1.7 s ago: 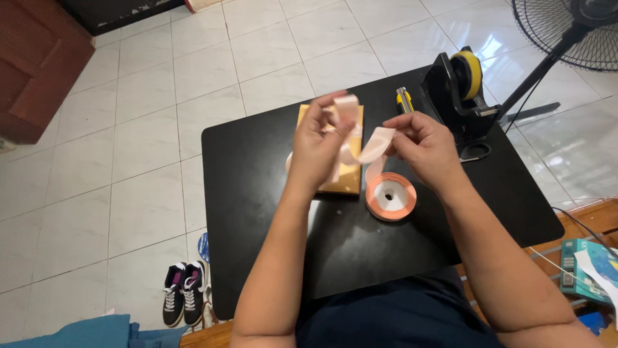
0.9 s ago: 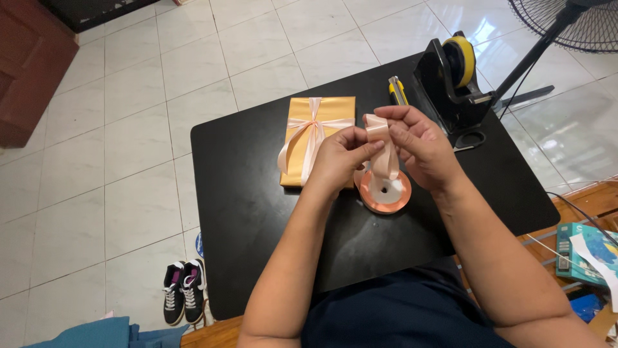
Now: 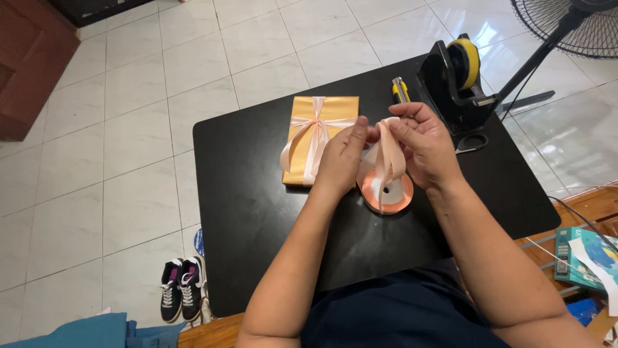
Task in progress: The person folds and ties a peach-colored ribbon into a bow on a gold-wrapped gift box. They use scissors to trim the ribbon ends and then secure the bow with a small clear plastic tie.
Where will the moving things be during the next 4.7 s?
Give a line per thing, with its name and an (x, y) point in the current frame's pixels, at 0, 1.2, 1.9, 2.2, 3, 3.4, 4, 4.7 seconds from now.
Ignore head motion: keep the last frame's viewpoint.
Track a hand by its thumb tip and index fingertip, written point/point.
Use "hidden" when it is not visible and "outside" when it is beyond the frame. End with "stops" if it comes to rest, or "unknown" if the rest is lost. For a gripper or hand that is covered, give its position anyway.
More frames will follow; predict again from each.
peach satin ribbon: (388, 150) (386, 150) (380, 152) (379, 152) (374, 149) stops
left hand: (363, 120)/(380, 133) (380, 152)/(377, 129) (373, 142)/(372, 128) (371, 145)/(368, 124) (360, 133)/(358, 122) (350, 130)/(354, 121) (363, 139)/(359, 120) (364, 148)/(354, 116)
right hand: (397, 121)/(395, 110) (391, 121)/(388, 130) (385, 131)/(381, 132) (384, 132)/(380, 133) (380, 140)/(376, 141) (382, 148)/(380, 153) (384, 136)/(381, 137) (385, 141)/(369, 130)

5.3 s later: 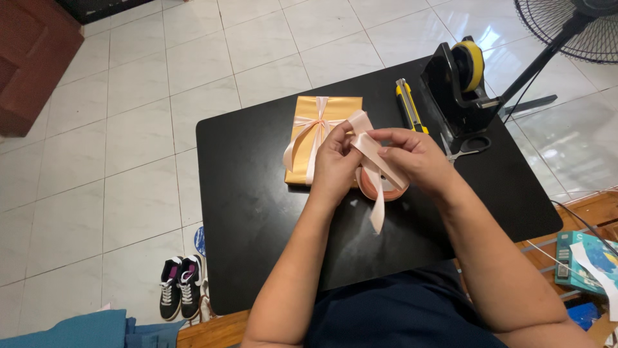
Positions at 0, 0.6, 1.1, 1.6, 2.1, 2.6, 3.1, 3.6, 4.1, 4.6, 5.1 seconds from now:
peach satin ribbon: (373, 153) (379, 153) (379, 152) (378, 158) (376, 157) (369, 154) (372, 159) (373, 160) (371, 162) (373, 165) (364, 166)
left hand: (364, 143)/(363, 123) (372, 155)/(365, 122) (379, 162)/(366, 126) (372, 145)/(367, 131) (364, 141)/(365, 131) (357, 139)/(359, 130) (364, 141)/(367, 132) (371, 148)/(370, 131) (365, 152)/(365, 136) (369, 154)/(370, 133) (355, 146)/(362, 127)
right hand: (382, 152)/(366, 138) (386, 139)/(378, 120) (380, 135)/(377, 135) (383, 133)/(378, 138) (381, 132)/(375, 138) (375, 141)/(372, 144) (377, 140)/(373, 144) (377, 141)/(375, 147) (377, 145)/(374, 145) (375, 149)/(375, 148) (379, 164)/(367, 151)

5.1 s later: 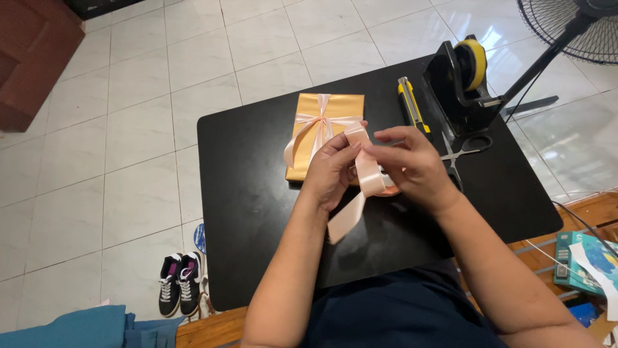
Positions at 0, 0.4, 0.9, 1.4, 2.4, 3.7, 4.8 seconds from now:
peach satin ribbon: (366, 164) (373, 170) (387, 132) (391, 115) (385, 105) (350, 99) (349, 153)
left hand: (358, 144)/(365, 125) (360, 144)/(367, 129) (374, 150)/(359, 147) (378, 152)/(362, 150) (384, 152)/(380, 141) (358, 116)/(328, 99) (348, 152)/(354, 141)
right hand: (382, 162)/(370, 148) (379, 164)/(374, 166) (393, 136)/(389, 133) (393, 120)/(389, 115) (384, 117)/(384, 120) (346, 87)/(349, 87) (335, 136)/(335, 138)

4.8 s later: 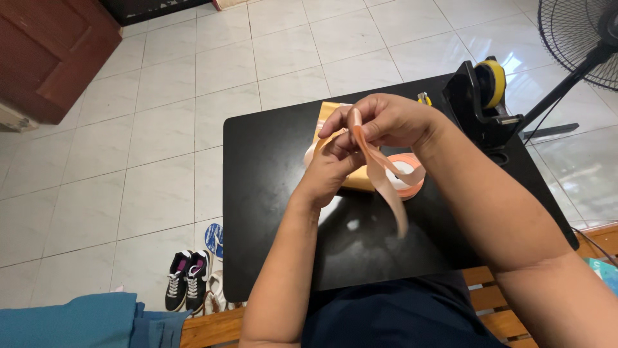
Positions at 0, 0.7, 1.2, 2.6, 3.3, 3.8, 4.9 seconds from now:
peach satin ribbon: (369, 153) (338, 107) (335, 94) (389, 82) (365, 87) (365, 92) (374, 111)
left hand: (368, 152)/(374, 143) (327, 100)/(323, 110) (344, 103)/(345, 112) (386, 105)/(369, 113) (374, 103)/(360, 72) (359, 108)/(354, 77) (363, 111)/(361, 109)
right hand: (358, 134)/(358, 137) (401, 79)/(395, 77) (352, 127)/(351, 112) (410, 94)/(399, 94) (395, 112)/(382, 124) (396, 113)/(401, 102) (391, 118)/(394, 93)

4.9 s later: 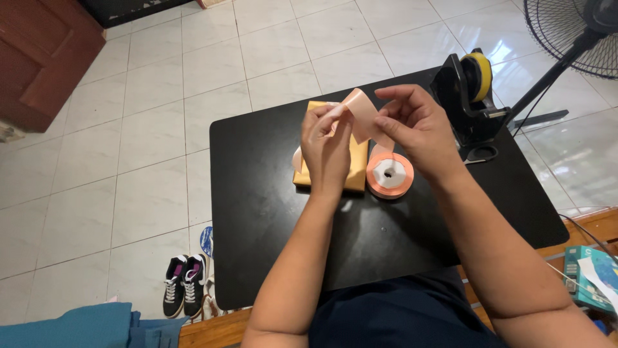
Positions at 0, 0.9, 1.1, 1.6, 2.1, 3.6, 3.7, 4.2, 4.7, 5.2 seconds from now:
peach satin ribbon: (360, 113) (355, 111) (352, 107) (343, 105) (377, 143) (331, 145) (330, 146) (333, 150) (330, 132) (370, 155)
left hand: (349, 114)/(348, 111) (366, 123)/(372, 117) (358, 116)/(363, 110) (342, 112)/(348, 115) (373, 141)/(369, 83) (283, 113)/(308, 120) (282, 113)/(308, 120) (282, 111)/(311, 121) (282, 116)/(254, 87) (381, 175)/(365, 100)
right hand: (377, 120)/(380, 95) (379, 110)/(380, 103) (380, 107)/(371, 94) (375, 116)/(371, 118) (369, 124)/(372, 112) (354, 147)/(353, 138) (353, 147)/(351, 137) (351, 149)/(349, 152) (359, 141)/(363, 144) (358, 145)/(357, 147)

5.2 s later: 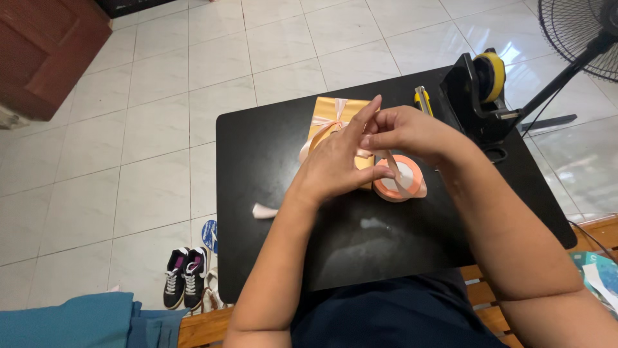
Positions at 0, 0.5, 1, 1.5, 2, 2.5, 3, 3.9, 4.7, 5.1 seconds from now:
peach satin ribbon: (379, 153) (360, 126) (340, 116) (346, 123) (339, 134) (345, 149) (340, 135) (352, 135) (360, 152) (365, 147)
left hand: (390, 173)/(376, 97) (363, 133)/(364, 106) (310, 109)/(329, 111) (339, 108)/(319, 110) (332, 111)/(322, 111) (312, 105)/(319, 89) (315, 81)/(322, 81) (310, 96)/(316, 91) (321, 103)/(329, 99) (321, 100)/(330, 96)
right hand: (367, 142)/(365, 144) (382, 124)/(377, 120) (371, 140)/(373, 137) (364, 135)/(369, 134) (353, 147)/(356, 138) (356, 150)/(356, 150) (345, 164)/(361, 116) (374, 162)/(360, 154) (375, 144)/(380, 137) (374, 151)/(380, 137)

